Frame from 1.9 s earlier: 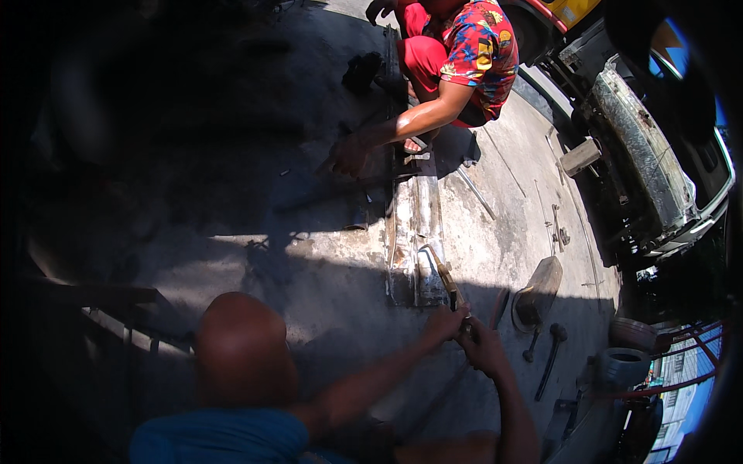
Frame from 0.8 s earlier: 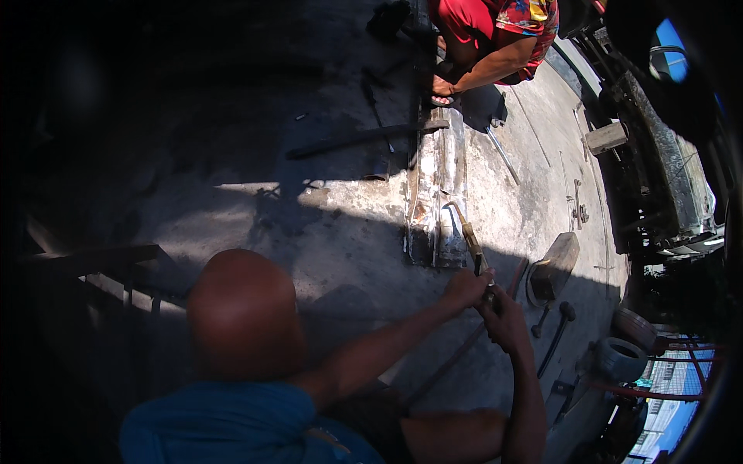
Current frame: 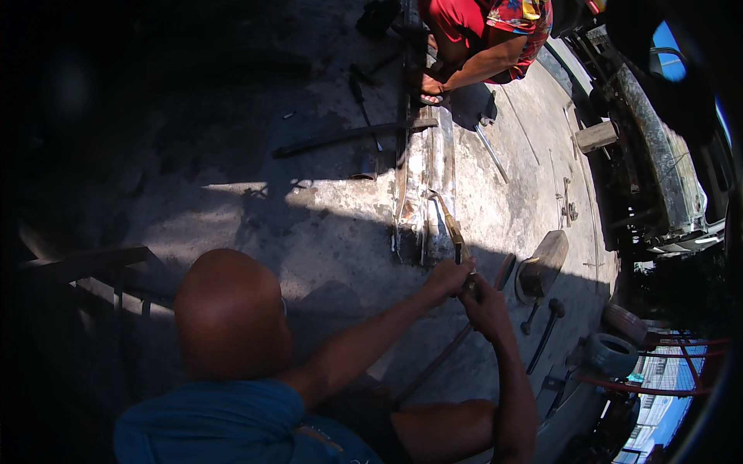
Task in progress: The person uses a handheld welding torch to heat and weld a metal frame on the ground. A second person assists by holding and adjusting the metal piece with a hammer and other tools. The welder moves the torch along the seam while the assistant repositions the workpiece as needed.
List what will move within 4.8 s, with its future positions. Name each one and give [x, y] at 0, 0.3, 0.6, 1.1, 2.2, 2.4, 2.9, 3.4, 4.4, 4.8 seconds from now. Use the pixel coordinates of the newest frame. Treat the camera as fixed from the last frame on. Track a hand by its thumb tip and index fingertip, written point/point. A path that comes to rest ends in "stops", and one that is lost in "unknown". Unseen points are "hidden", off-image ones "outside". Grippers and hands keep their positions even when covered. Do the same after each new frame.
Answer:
brass gas welding torch: [456, 235] [457, 234] [452, 231] [454, 232] [462, 253] [457, 248] [453, 245] [441, 258] [438, 252] [437, 248]
left hand: [473, 258]/[463, 282] [473, 258]/[464, 278] [467, 254]/[459, 278] [470, 252]/[462, 277] [477, 270]/[468, 294] [476, 267]/[468, 290] [473, 262]/[467, 287] [460, 265]/[464, 286] [451, 256]/[456, 273] [448, 251]/[452, 266]
right hand: [462, 291]/[468, 278] [461, 287]/[467, 272] [457, 286]/[461, 276] [457, 284]/[463, 275] [465, 308]/[471, 295] [464, 304]/[470, 289] [462, 310]/[466, 295] [461, 319]/[463, 316] [454, 309]/[452, 307] [450, 303]/[446, 299]

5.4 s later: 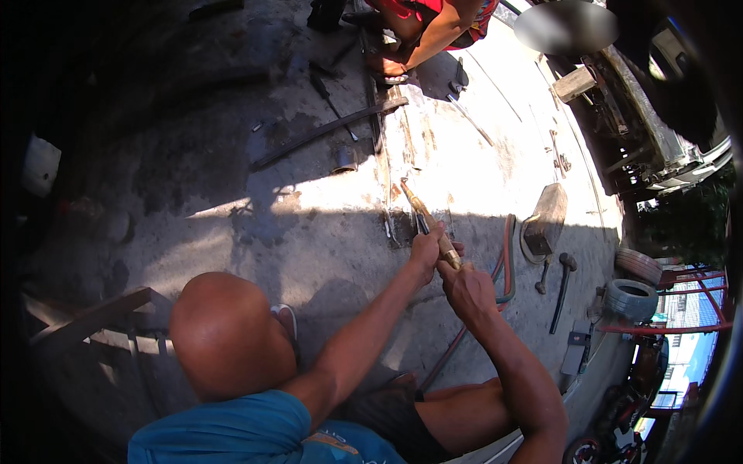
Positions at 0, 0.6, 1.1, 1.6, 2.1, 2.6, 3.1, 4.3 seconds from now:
left hand: [440, 223]/[449, 239] [446, 228]/[453, 242] [452, 231]/[458, 246] [450, 233]/[456, 247] [444, 231]/[451, 243] [446, 232]/[453, 245] [444, 236]/[451, 250] [442, 237]/[452, 254]
right hand: [452, 278]/[444, 269] [453, 282]/[453, 277] [457, 287]/[457, 278] [458, 285]/[460, 283] [455, 286]/[449, 278] [454, 287]/[451, 279] [455, 288]/[455, 285] [462, 293]/[448, 273]

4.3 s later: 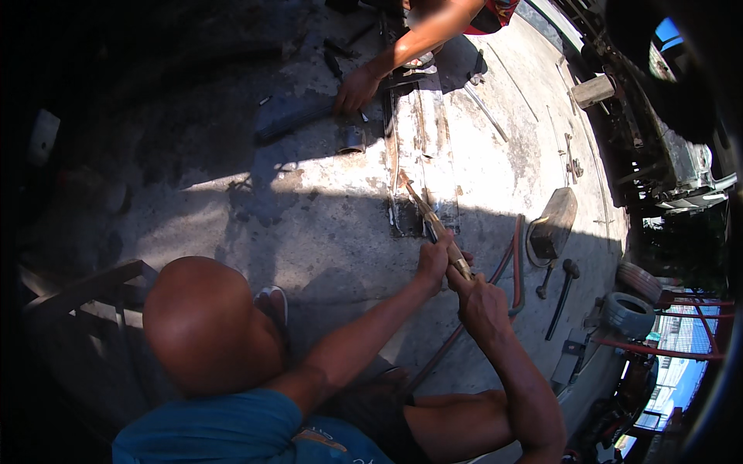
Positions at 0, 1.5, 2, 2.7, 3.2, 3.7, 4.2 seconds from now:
brass gas welding torch: [438, 226] [439, 228] [439, 227] [455, 221] stops
left hand: [449, 230]/[458, 248] [453, 233]/[462, 251] [453, 233]/[461, 249] [471, 235]/[472, 256] [469, 236]/[470, 257] stops
right hand: [465, 290]/[452, 268] [466, 295]/[454, 272] [468, 297]/[455, 270] [471, 294]/[467, 271] stops

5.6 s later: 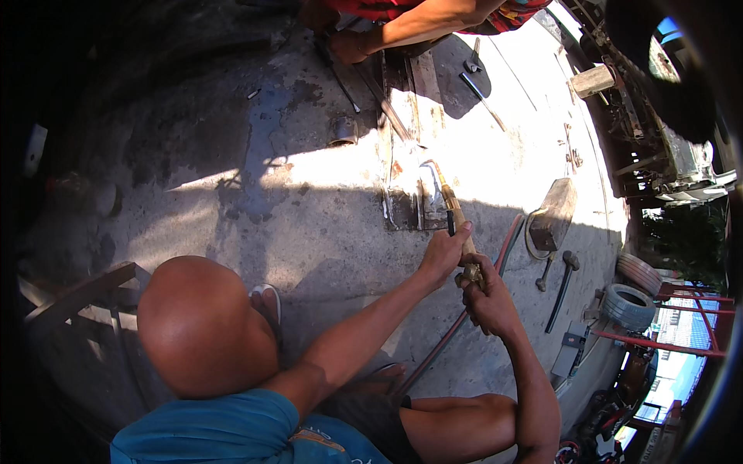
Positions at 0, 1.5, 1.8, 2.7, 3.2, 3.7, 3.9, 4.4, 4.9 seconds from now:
left hand: [468, 224]/[468, 250] [467, 219]/[465, 250] [465, 219]/[464, 247] [459, 213]/[461, 234] [463, 216]/[466, 237] [472, 228]/[474, 251] [472, 223]/[474, 255] [469, 219]/[472, 246] [467, 215]/[471, 239]
right hand: [469, 287]/[464, 267] [467, 283]/[462, 262] [466, 282]/[461, 259] [462, 271]/[460, 248] [467, 279]/[465, 257] [484, 293]/[477, 270] [484, 291]/[476, 267] [478, 283]/[473, 257] [478, 277]/[472, 251]

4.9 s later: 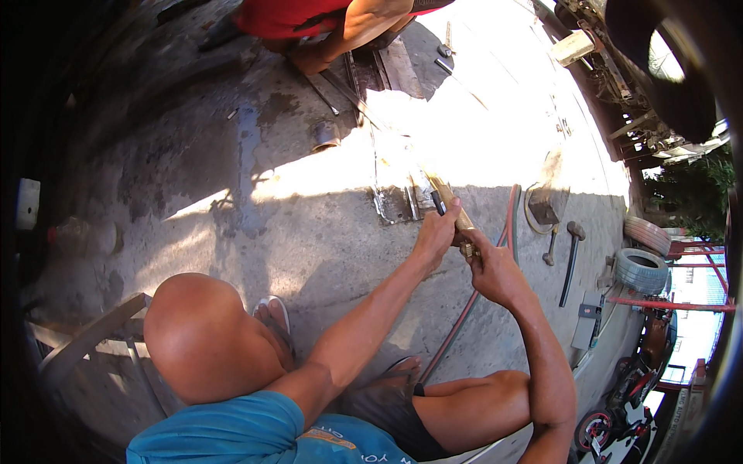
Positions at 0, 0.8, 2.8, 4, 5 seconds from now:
brass gas welding torch: [447, 197] [446, 201] [430, 208] [429, 203] [429, 202]
left hand: [456, 199]/[464, 222] [460, 205]/[471, 236] [441, 209]/[458, 230] [439, 204]/[460, 225] [438, 203]/[459, 223]
right hand: [475, 260]/[465, 235] [485, 269]/[472, 244] [472, 261]/[454, 248] stops

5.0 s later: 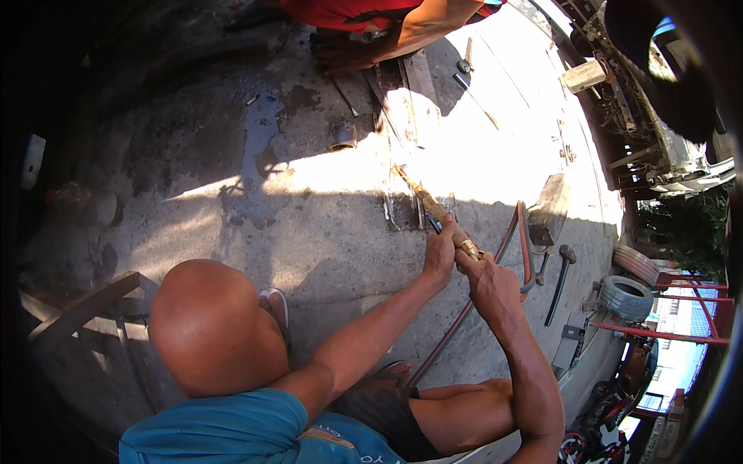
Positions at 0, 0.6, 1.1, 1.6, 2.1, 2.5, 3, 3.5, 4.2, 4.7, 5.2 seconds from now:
brass gas welding torch: [440, 213] [440, 214] [440, 214] [440, 213] [441, 218] [441, 215] [444, 220] [456, 216] [460, 213] [467, 215] [480, 213]
left hand: [447, 215]/[465, 236] [448, 215]/[463, 236] [449, 216]/[465, 237] [448, 215]/[465, 236] [449, 219]/[466, 240] [449, 216]/[464, 236] [452, 221]/[472, 243] [470, 220]/[475, 247] [468, 217]/[464, 235] [474, 217]/[469, 236] [497, 230]/[488, 246]
right hand: [476, 269]/[460, 254] [474, 268]/[461, 257] [477, 269]/[459, 254] [475, 270]/[459, 255] [477, 274]/[461, 259] [477, 271]/[459, 256] [482, 276]/[464, 262] [486, 280]/[475, 255] [471, 265]/[468, 240] [475, 263]/[472, 238] [492, 276]/[492, 254]

